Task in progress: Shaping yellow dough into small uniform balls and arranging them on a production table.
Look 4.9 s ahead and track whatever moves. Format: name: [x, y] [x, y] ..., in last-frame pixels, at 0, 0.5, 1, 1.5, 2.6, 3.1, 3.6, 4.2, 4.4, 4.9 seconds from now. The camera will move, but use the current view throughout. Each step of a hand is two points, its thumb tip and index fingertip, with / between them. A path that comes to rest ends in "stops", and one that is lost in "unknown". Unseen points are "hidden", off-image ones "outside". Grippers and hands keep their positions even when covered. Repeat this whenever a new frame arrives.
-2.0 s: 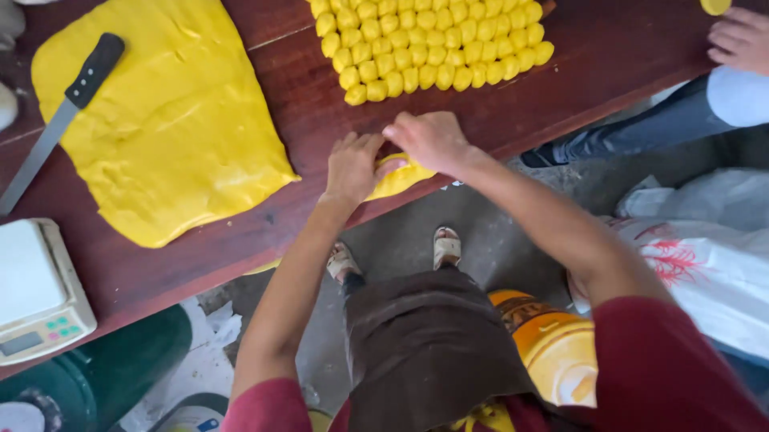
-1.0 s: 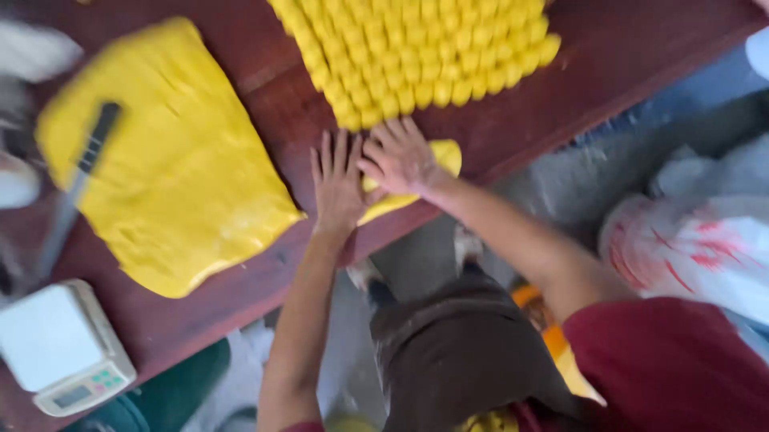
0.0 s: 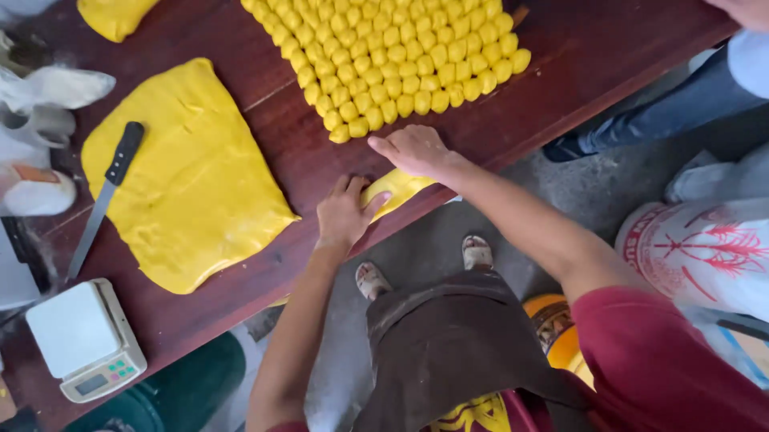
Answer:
yellow dough rope: [396, 188] [398, 199] [402, 204] [402, 177] [408, 198] [403, 184] [407, 183] [398, 178] [397, 185] [409, 174]
left hand: [386, 195]/[365, 181] [389, 212]/[368, 184] [392, 222]/[370, 202] [365, 195]/[350, 177] [383, 227]/[365, 196] [411, 214]/[395, 175] [412, 241]/[392, 201] [374, 216]/[355, 178] [409, 235]/[397, 200] [425, 226]/[409, 184]
right hand: [375, 158]/[394, 158] [377, 189]/[386, 175] [369, 220]/[375, 202] [350, 186]/[366, 171] [441, 198]/[439, 175] [399, 206]/[398, 165] [414, 211]/[416, 166] [387, 225]/[391, 170] [404, 226]/[408, 177] [442, 209]/[454, 160]

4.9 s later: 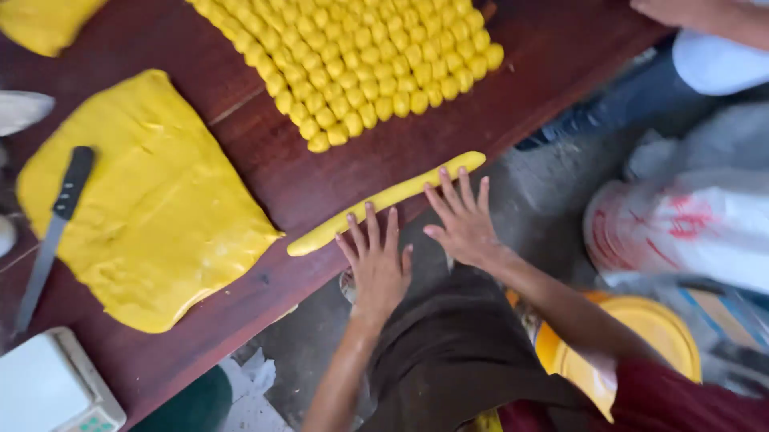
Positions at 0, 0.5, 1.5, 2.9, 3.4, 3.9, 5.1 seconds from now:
yellow dough rope: [387, 198] [387, 170] [362, 222] [325, 174] [307, 208] [295, 207] [293, 190]
left hand: [408, 246]/[388, 207] [344, 194]/[311, 166] [441, 215]/[433, 185] [282, 156]/[278, 146] [329, 197]/[301, 152] [327, 178]/[327, 167] [314, 187]/[306, 156]
right hand: [422, 228]/[427, 181] [417, 139]/[443, 86] [424, 201]/[433, 182] outside [297, 190]/[283, 155] [331, 130]/[345, 125] [287, 181]/[275, 159]

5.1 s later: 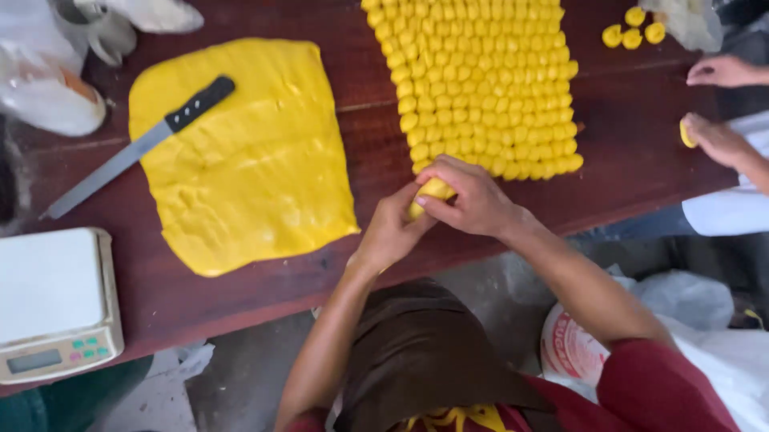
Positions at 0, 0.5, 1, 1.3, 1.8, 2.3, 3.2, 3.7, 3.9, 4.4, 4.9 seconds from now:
yellow dough rope: [418, 210] [407, 231] [404, 217] [417, 212] [426, 196] [386, 213] [396, 187] [440, 184] [412, 172] [404, 197] [425, 139]
small yellow dough ball: hidden [474, 176] outside outside stops
small yellow dough ball: hidden hidden hidden hidden hidden [446, 74] hidden hidden outside stops
small yellow dough ball: hidden hidden hidden hidden hidden hidden hidden [460, 163] [472, 109] outside outside
left hand: [434, 214]/[436, 184] [427, 218]/[427, 213] [377, 196]/[378, 193] [391, 175]/[384, 160] [442, 204]/[437, 168] [395, 192]/[397, 193] [413, 147]/[407, 114] [455, 192]/[456, 179] [427, 188]/[427, 188] [380, 189]/[384, 188] [419, 156]/[410, 106]
right hand: [423, 200]/[425, 178] [445, 158]/[456, 150] outside [431, 23]/outside [426, 186]/[432, 162] [454, 65]/[453, 72] [405, 160]/[406, 139] [447, 152]/[457, 148] [456, 100]/[463, 103] outside [419, 149]/[417, 120]

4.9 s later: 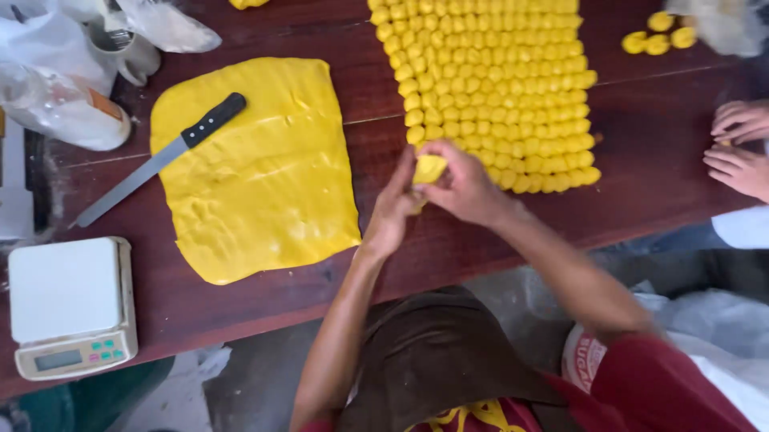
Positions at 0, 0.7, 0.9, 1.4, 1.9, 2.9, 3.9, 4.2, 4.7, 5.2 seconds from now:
yellow dough rope: [424, 180] [467, 214] [402, 251] [374, 209] [425, 220] [354, 279] [440, 220] [428, 224] [372, 216] [408, 173]
small yellow dough ball: hidden [464, 178] [452, 54] [424, 12] stops
small yellow dough ball: hidden hidden hidden hidden hidden hidden hidden [458, 220] outside [458, 12]
left hand: [418, 198]/[410, 147] [465, 226]/[464, 217] [417, 250]/[413, 241] [386, 199]/[383, 189] [428, 233]/[428, 192] [340, 268]/[340, 265] [439, 232]/[445, 215] [430, 207]/[432, 200] [353, 199]/[358, 193] [405, 157]/[393, 131]
right hand: [419, 190]/[416, 161] [466, 124]/[471, 122] [478, 8]/outside [441, 72]/[440, 55] [425, 219]/[421, 191] outside [426, 210]/[436, 202] [456, 175]/[468, 168] outside [430, 157]/[427, 131]

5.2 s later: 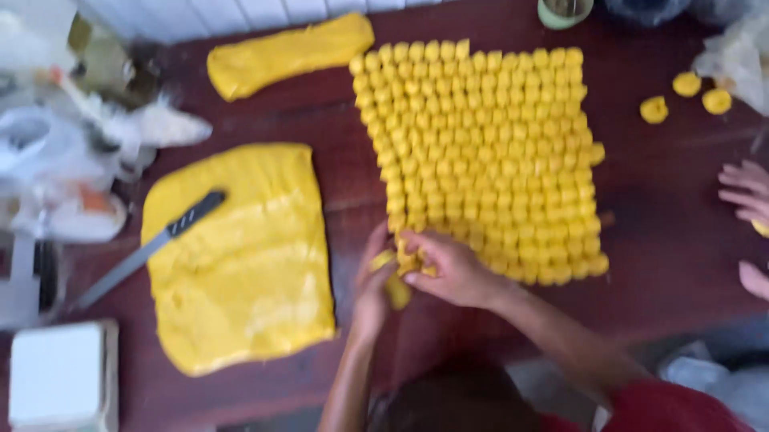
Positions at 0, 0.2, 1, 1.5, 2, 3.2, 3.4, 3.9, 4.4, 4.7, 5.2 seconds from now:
yellow dough rope: [392, 278] [401, 296] [394, 270] [360, 255] [387, 286] [355, 276] [357, 270] [414, 271] [414, 348] [435, 377] hidden
small yellow dough ball: hidden hidden [468, 182] outside hidden [501, 12] stops
small yellow dough ball: hidden hidden hidden hidden hidden outside [531, 5] [526, 9] [520, 13] stops
small yellow dough ball: hidden hidden hidden hidden hidden hidden hidden hidden hidden [486, 272] [549, 10]
left hand: [388, 263]/[379, 225] [396, 300]/[400, 249] [412, 288]/[414, 282] [358, 239]/[359, 232] [386, 295]/[383, 249] [339, 264]/[362, 258] [332, 266]/[365, 256] [401, 280]/[421, 238] [414, 365]/[419, 342] [442, 361]/[447, 349] [301, 324]/[322, 342]
right hand: [417, 261]/[414, 232] [406, 297]/[397, 268] [462, 169]/[466, 174] outside [379, 290]/[379, 261] outside/[560, 3] [522, 18]/[534, 23] [404, 285]/[403, 257] [405, 342]/[419, 334] [468, 247]/[483, 240] [551, 21]/[558, 13]

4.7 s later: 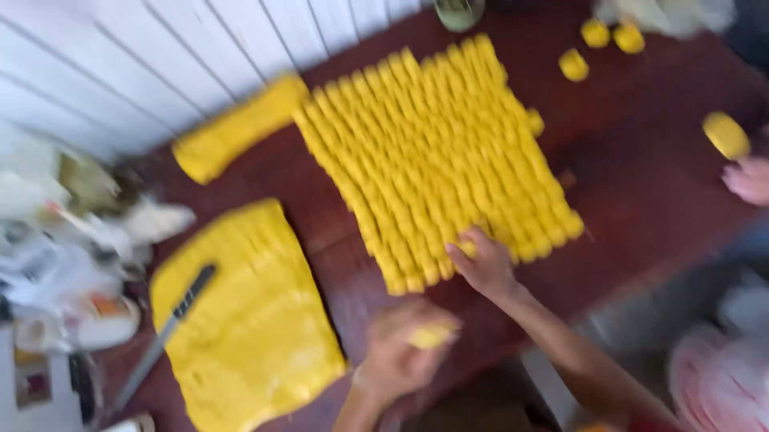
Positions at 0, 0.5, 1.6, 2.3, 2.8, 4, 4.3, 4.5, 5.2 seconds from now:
small yellow dough ball: [466, 248] [455, 35] hidden hidden hidden [453, 42] [453, 42] [453, 42] hidden
small yellow dough ball: hidden hidden [374, 295] [391, 335] [422, 294] [478, 45] [470, 43] [466, 42] hidden
left hand: [432, 321]/[434, 310] [324, 354]/[347, 365] [201, 389]/[193, 372] [367, 336]/[370, 310] [343, 332]/[348, 325] [379, 251]/[367, 241] [382, 246]/[371, 236] stops
right hand: [444, 231]/[455, 222] [459, 35]/[463, 27] [360, 274]/[365, 285] [380, 327]/[384, 325] [415, 297]/[414, 286] [475, 42]/[481, 45] [476, 44]/[483, 44] [472, 39]/[479, 37] [463, 126]/[464, 120]

